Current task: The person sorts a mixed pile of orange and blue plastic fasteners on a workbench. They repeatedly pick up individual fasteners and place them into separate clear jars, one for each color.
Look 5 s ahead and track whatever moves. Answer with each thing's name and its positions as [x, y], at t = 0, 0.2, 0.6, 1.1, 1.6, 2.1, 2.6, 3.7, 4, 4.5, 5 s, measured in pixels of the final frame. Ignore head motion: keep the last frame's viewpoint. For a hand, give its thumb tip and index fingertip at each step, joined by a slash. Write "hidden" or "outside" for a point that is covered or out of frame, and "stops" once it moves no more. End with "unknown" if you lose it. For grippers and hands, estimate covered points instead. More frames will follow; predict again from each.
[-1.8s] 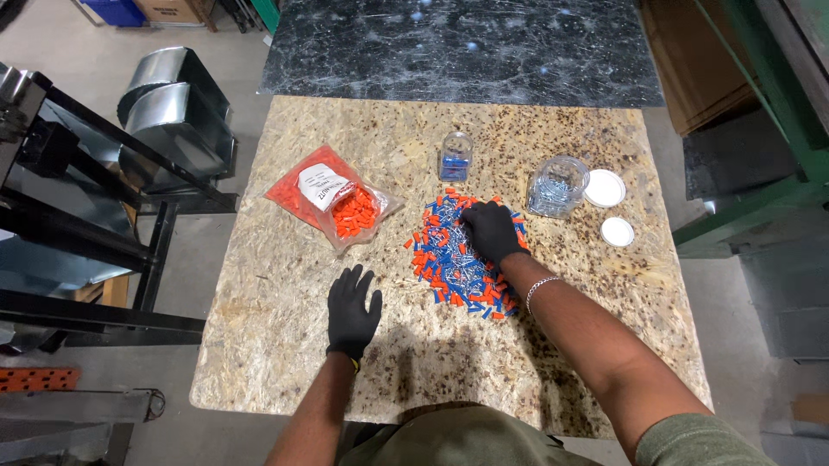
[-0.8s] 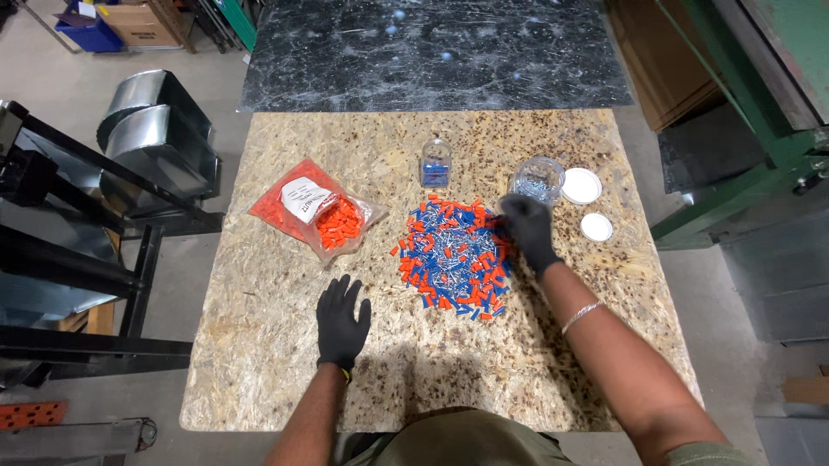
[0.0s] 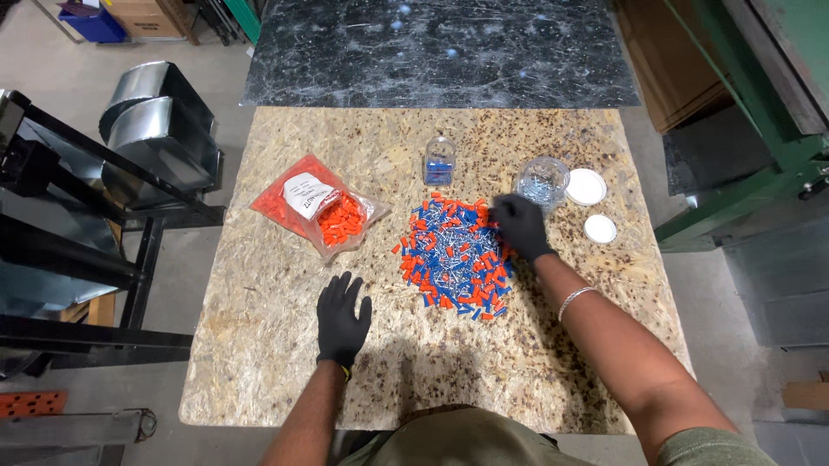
small silver screw: hidden hidden hidden hidden [467, 226] [478, 220] [557, 158] hidden hidden hidden hidden
orange plastic fastener: hidden hidden hidden hidden hidden hidden hidden [467, 226] [461, 221] [439, 241] hidden
right hand: [497, 201]/[494, 201] [466, 228]/[464, 227] [441, 230]/[439, 225] [456, 225]/[458, 232] [470, 226]/[467, 226] [476, 211]/[476, 215] [562, 159]/[559, 154] [467, 231]/[469, 224] [466, 222]/[461, 214] [442, 240]/[447, 249] [385, 212]/[381, 215]

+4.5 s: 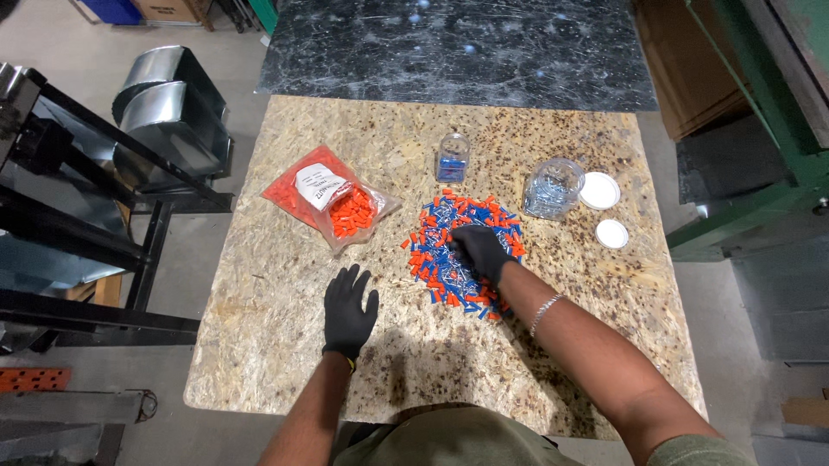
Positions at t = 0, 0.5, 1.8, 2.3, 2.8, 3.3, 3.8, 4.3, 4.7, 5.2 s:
blue plastic fastener: hidden hidden hidden hidden hidden [467, 214] [461, 137] hidden hidden hidden
right hand: [451, 237]/[455, 246] [396, 206]/[392, 210] [497, 225]/[495, 218] [477, 213]/[472, 207] [473, 220]/[478, 214] [475, 206]/[474, 207] [462, 142]/[464, 141] [474, 141]/[471, 148] [478, 201]/[476, 201] [459, 237]/[452, 228]

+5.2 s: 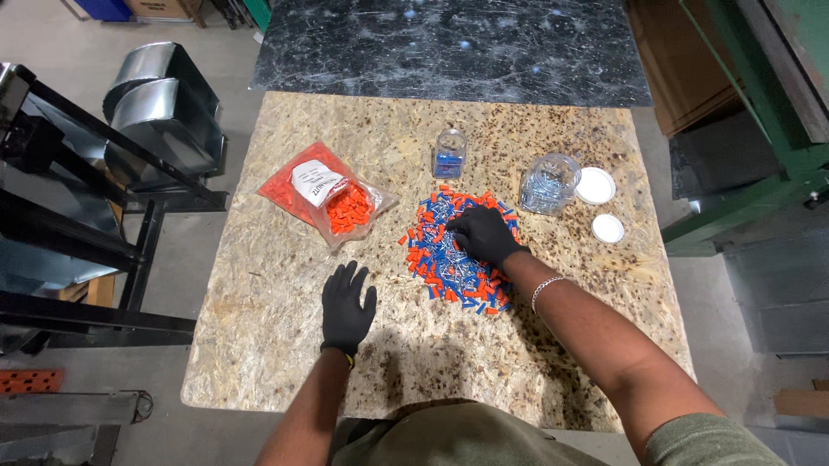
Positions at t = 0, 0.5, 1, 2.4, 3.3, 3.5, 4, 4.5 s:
right hand: [456, 233]/[448, 224] [464, 217]/[461, 219] [481, 215]/[475, 217] [466, 221]/[461, 214] [476, 218]/[469, 214] [484, 216]/[476, 210] [469, 219]/[464, 223] [473, 196]/[473, 205]

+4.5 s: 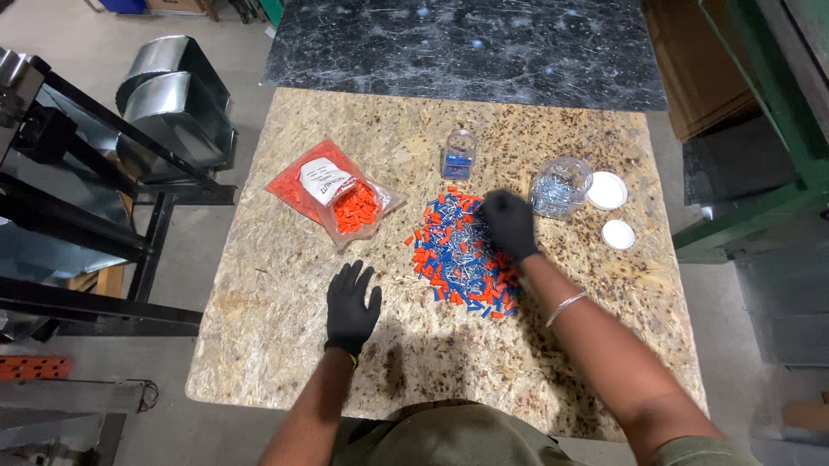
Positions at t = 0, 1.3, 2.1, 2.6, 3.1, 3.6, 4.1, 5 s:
orange plastic fastener: hidden [485, 203] [492, 203] [486, 205] [475, 212] [421, 224] hidden hidden
right hand: [480, 197]/[480, 207] [486, 207]/[484, 197] [490, 208]/[484, 196] [486, 211]/[476, 201] [476, 217]/[471, 205] [416, 233]/[427, 240] [444, 191]/[439, 190] [505, 253]/[500, 243]

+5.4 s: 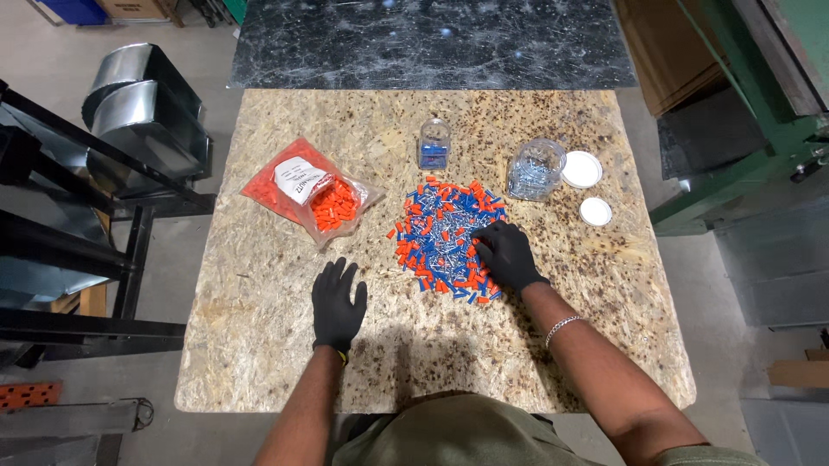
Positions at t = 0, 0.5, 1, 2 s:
orange plastic fastener: [475, 241] [474, 220] [401, 223] hidden
right hand: [475, 242]/[472, 233] [479, 222]/[471, 213] [407, 215]/[405, 218] [485, 196]/[482, 192]

